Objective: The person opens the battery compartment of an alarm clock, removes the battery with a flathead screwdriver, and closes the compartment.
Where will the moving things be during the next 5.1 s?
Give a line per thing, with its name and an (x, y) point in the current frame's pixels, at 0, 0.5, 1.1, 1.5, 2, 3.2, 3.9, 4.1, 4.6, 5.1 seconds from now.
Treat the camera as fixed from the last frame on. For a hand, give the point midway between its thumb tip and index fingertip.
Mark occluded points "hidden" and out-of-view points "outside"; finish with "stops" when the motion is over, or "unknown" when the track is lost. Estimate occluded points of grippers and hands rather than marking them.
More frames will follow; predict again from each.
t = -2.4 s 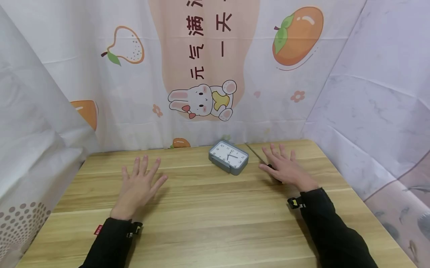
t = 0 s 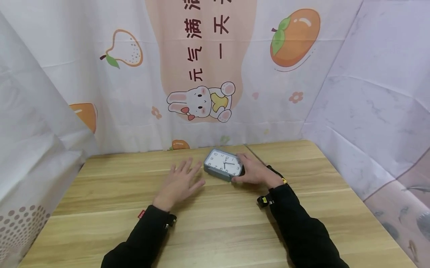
gray alarm clock: (224, 165) (220, 178) (220, 179) (220, 179) (220, 177) (217, 170) stops
left hand: (206, 172) (214, 181) (213, 183) (212, 184) (212, 183) (210, 179) (210, 178) (211, 179) stops
right hand: (237, 167) (233, 178) (234, 178) (234, 179) (234, 172) (230, 166) (227, 166) stops

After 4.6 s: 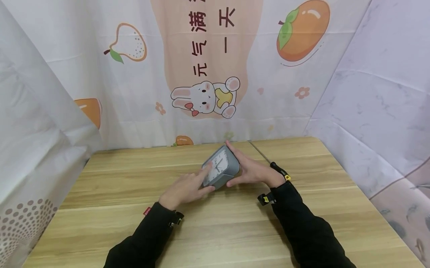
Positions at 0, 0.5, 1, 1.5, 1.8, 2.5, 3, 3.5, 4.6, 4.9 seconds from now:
right hand: (231, 163) (230, 163) (230, 162) (229, 163) (228, 163) (223, 175) (221, 181) (221, 179) (225, 171) (225, 174)

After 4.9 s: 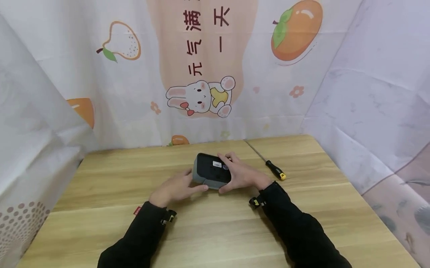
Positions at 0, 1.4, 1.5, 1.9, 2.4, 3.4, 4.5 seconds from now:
gray alarm clock: (212, 171) (211, 180) stops
small black battery cover: (212, 173) (212, 183) stops
left hand: (209, 178) (204, 188) (204, 189) (204, 189) (204, 187) (208, 181) (208, 181)
right hand: (221, 173) (221, 180) (221, 180) (220, 174) (220, 174) (215, 179) (214, 179)

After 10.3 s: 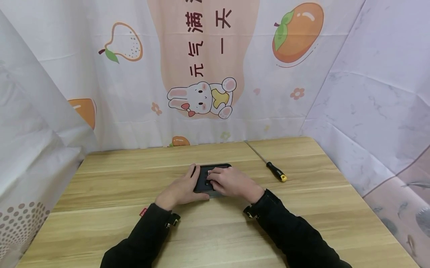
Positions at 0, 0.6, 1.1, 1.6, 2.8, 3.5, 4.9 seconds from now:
small black battery cover: (211, 182) (213, 181) (213, 181) (214, 179) (233, 162) (245, 162) (247, 164)
right hand: (213, 183) (212, 180) (215, 179) (215, 183) (237, 164) (249, 164) (252, 166)

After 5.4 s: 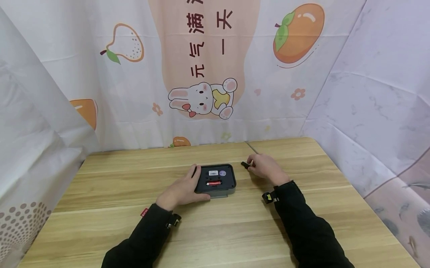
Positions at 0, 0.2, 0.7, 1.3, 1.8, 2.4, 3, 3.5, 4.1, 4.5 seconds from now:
screwdriver with black and yellow handle: (253, 148) (253, 148) (253, 148) (253, 148) (267, 163) (267, 164) (266, 165) (265, 162) (260, 158) (256, 156)
right hand: (253, 167) (253, 167) (257, 160) (268, 162) (272, 171) (278, 175) (274, 171) (272, 167) (267, 165) (261, 158)

